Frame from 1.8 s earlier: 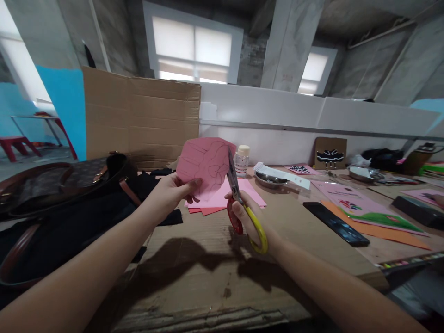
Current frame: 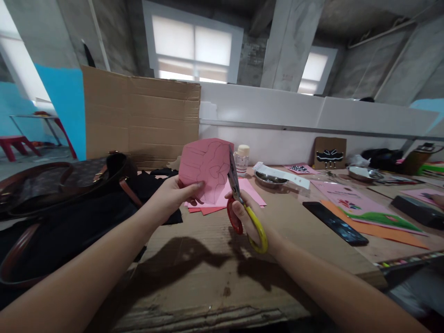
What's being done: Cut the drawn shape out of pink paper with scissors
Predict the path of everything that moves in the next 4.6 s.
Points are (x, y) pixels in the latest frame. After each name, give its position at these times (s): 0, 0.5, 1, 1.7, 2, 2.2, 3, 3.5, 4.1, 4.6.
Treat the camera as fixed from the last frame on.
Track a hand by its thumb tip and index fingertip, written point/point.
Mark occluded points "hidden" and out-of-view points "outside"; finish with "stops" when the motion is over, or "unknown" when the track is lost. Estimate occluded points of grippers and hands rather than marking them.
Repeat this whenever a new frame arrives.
pink paper with drawn outline: (206, 168) (205, 168) (202, 167) (200, 161) stops
left hand: (208, 184)/(205, 187) (206, 182)/(203, 188) (204, 179)/(197, 185) (192, 169)/(192, 167) (191, 168)/(191, 165) (191, 168)/(192, 166) (193, 171)/(193, 167) (194, 171)/(193, 167) (192, 170)/(194, 166) (191, 168)/(193, 163)
right hand: (232, 201)/(227, 200) (231, 202)/(227, 201) (229, 203)/(226, 202) (226, 206)/(223, 204) stops

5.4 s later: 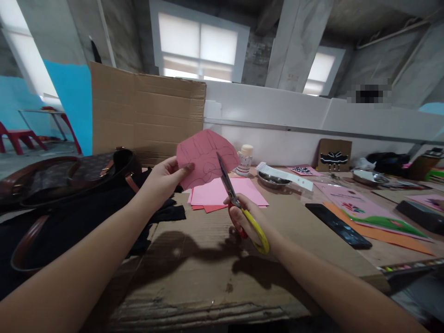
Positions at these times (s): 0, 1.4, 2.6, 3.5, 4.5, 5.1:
pink paper with drawn outline: (205, 157) (202, 164) (205, 174) (202, 176) (204, 182) (209, 186)
left hand: (196, 164)/(197, 162) (196, 167)/(195, 163) (199, 168)/(198, 171) (194, 165)/(196, 164) (194, 165)/(199, 171) (200, 172)/(201, 177)

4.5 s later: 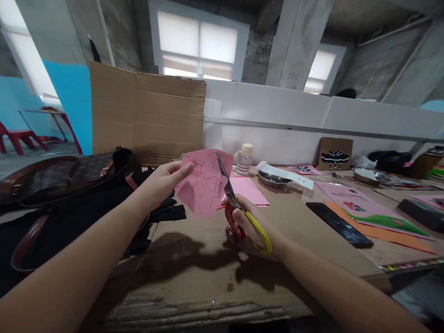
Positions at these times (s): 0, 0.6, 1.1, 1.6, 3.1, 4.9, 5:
pink paper with drawn outline: (205, 181) (209, 185) (211, 186) (211, 187) (210, 187) (217, 191) (217, 192)
left hand: (195, 164)/(199, 170) (200, 171)/(201, 176) (202, 174)/(203, 177) (203, 174)/(204, 177) (198, 169)/(197, 178) (205, 174)/(201, 184) (205, 173)/(201, 183)

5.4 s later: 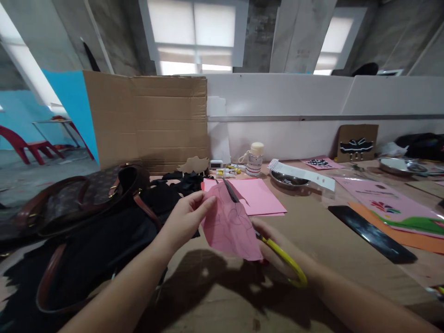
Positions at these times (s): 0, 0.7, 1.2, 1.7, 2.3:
pink paper with drawn outline: (228, 222) (192, 206) (203, 207) (195, 207) (189, 201)
scissors with red and yellow handles: (255, 233) (222, 216) (236, 221) (233, 219) (232, 221)
left hand: (219, 198)/(216, 207) (188, 181)/(187, 188) (195, 185)/(194, 189) (189, 184)/(188, 188) (181, 181)/(182, 183)
right hand: (245, 239)/(233, 228) (212, 229)/(216, 224) (227, 232)/(229, 231) (228, 232)/(223, 223) (228, 235)/(222, 226)

